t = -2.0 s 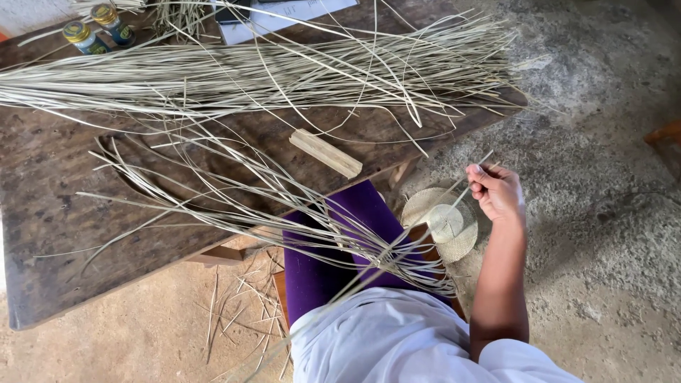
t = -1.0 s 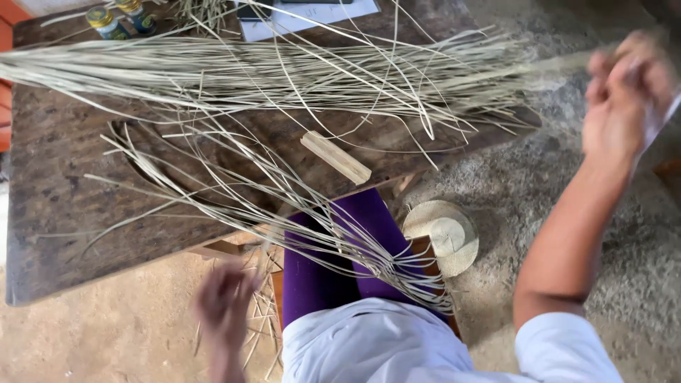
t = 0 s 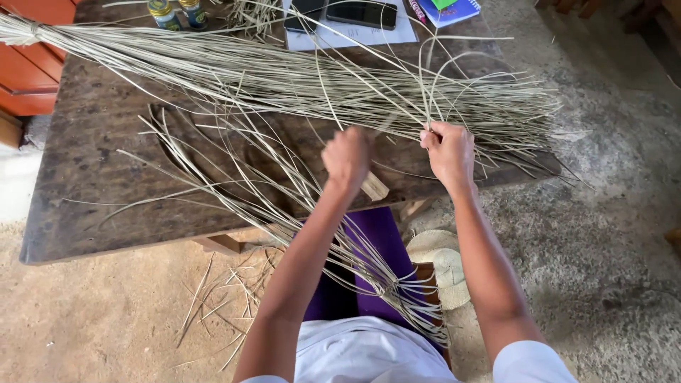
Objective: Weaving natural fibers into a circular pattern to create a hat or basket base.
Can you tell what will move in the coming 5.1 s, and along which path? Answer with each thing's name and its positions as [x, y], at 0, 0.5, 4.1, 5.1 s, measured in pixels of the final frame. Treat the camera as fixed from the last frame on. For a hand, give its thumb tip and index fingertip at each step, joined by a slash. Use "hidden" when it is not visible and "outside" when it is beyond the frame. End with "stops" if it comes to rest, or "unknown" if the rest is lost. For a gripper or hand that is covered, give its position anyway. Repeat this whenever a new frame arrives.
long pale fiber strand: [385, 123] [246, 142] [409, 293] [504, 209]
long pale fiber strand: [424, 80] [399, 138] stops
left hand: [361, 146]/[364, 150] [277, 171]/[291, 183] [229, 341]/[231, 338] [395, 281]/[400, 275]
right hand: [423, 135]/[423, 129] [377, 168]/[388, 146] [526, 223]/[525, 224] [399, 277]/[399, 282]

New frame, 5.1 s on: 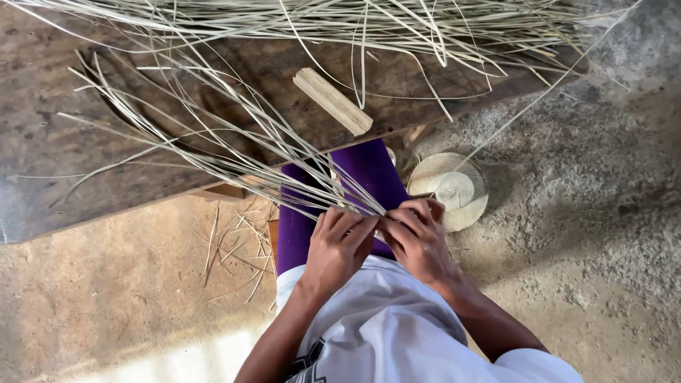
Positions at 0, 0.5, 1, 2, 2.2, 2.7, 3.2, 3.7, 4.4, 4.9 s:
partly woven fiber base with long loose ends: [378, 218] [388, 226] [381, 228] [370, 227] [368, 226] [363, 228] [361, 231] [366, 232] [363, 209] [354, 203]
long pale fiber strand: [500, 130] [504, 127] [333, 223] hidden hidden hidden hidden hidden hidden hidden
left hand: [374, 225]/[378, 219] [416, 231]/[413, 224] [248, 202]/[242, 221] [367, 229]/[356, 230] [363, 229]/[360, 228] [357, 233]/[357, 235] [352, 234]/[351, 238] [357, 234]/[358, 237] [355, 216]/[359, 219] [356, 216]/[358, 221]
right hand: [378, 221]/[379, 225] [413, 224]/[417, 226] [424, 218]/[421, 217] [379, 219]/[382, 220] [376, 221]/[377, 221] [375, 221]/[376, 222] [472, 166]/[471, 169] [447, 201]/[445, 198] [385, 208]/[380, 209] [348, 207]/[352, 208]

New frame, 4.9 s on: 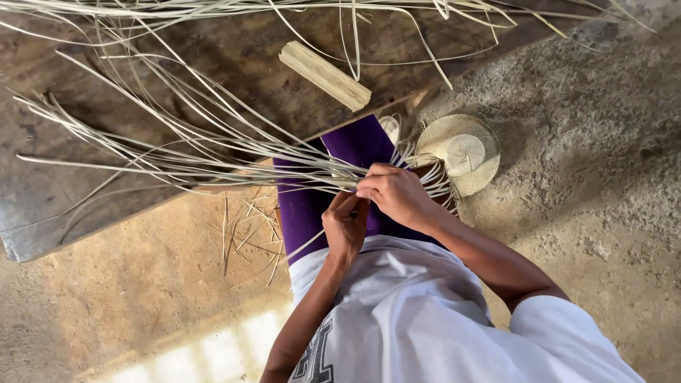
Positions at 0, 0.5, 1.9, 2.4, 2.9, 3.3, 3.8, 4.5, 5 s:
partly woven fiber base with long loose ends: [362, 183] [374, 191] [371, 187] stops
right hand: [356, 190]/[359, 191] [379, 206]/[378, 205] [382, 201]/[380, 198] [370, 183]/[367, 185] [366, 184]/[365, 187] [361, 191]/[361, 195] [372, 197]/[372, 194] [374, 194]/[374, 188] [377, 186]/[372, 187]

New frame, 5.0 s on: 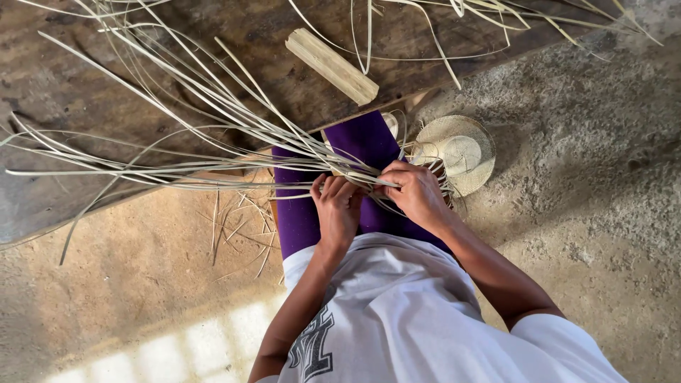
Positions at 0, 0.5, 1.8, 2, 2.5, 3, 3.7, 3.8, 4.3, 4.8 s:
left hand: [369, 188]/[364, 191] [377, 193]/[376, 194] [375, 194]/[378, 194] [374, 193]/[380, 193] [377, 189]/[376, 193] [374, 185]/[373, 185] [365, 184]/[362, 194] [364, 183]/[362, 192] [370, 184]/[364, 194] [374, 191]/[370, 190]
right hand: [380, 182]/[374, 183] [378, 185]/[375, 186] [379, 197]/[381, 196] [388, 202]/[385, 198] [385, 198]/[383, 195] [383, 192]/[379, 192] [387, 192]/[383, 184] [387, 193]/[383, 185] [383, 194]/[383, 189] [371, 178]/[373, 179]

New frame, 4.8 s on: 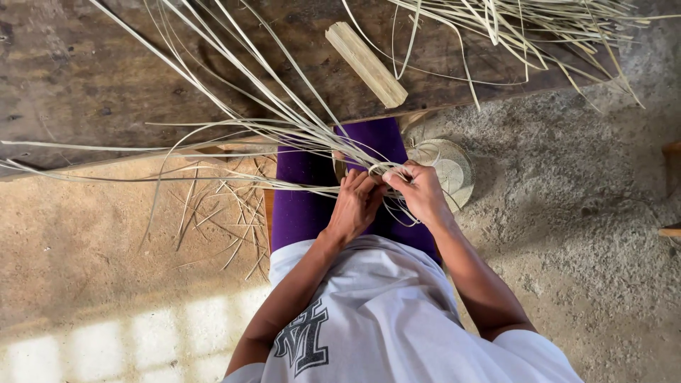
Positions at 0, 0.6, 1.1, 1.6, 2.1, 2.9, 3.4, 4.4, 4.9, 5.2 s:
partly woven fiber base with long loose ends: [383, 172] [388, 178] [393, 179] [396, 185] [403, 185] [400, 185] [399, 187] [393, 187] [381, 178] [390, 189]
left hand: [388, 190]/[383, 188] [389, 191]/[386, 195] [389, 191]/[383, 203] [395, 193]/[390, 199] [398, 185]/[392, 192] [402, 182]/[395, 193] [402, 186]/[392, 196] [403, 197]/[386, 200] [395, 195]/[392, 200] [395, 196]/[385, 201]
right hand: [386, 177]/[386, 179] [396, 194]/[400, 192] [391, 188]/[393, 182] [399, 201]/[399, 191] [419, 207]/[418, 206] [406, 198]/[407, 192] [404, 199]/[406, 206] [405, 202]/[413, 209] [390, 189]/[393, 192] [398, 206]/[404, 207]

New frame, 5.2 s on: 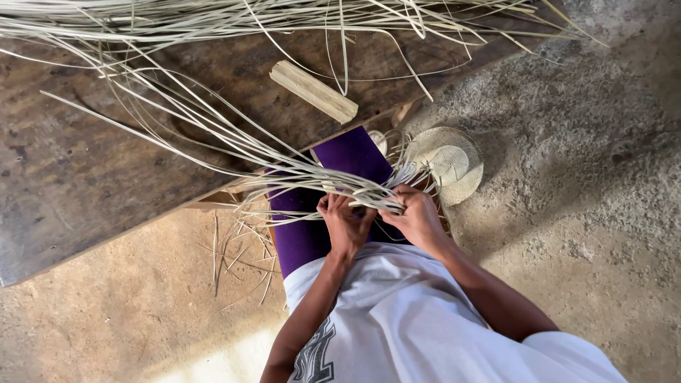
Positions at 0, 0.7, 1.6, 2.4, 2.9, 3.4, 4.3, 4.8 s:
left hand: [372, 203]/[364, 211] [368, 194]/[366, 204] [369, 197]/[364, 202] [372, 200]/[359, 202] [371, 203]/[365, 210] [385, 201]/[372, 202] [370, 196]/[357, 218] [382, 198]/[372, 198]
right hand: [379, 212]/[385, 211] [397, 222]/[395, 222] [379, 207]/[379, 198] [368, 209]/[372, 206] [364, 196]/[367, 197] [393, 200]/[384, 195] [391, 200]/[395, 198] [383, 195]/[383, 197]

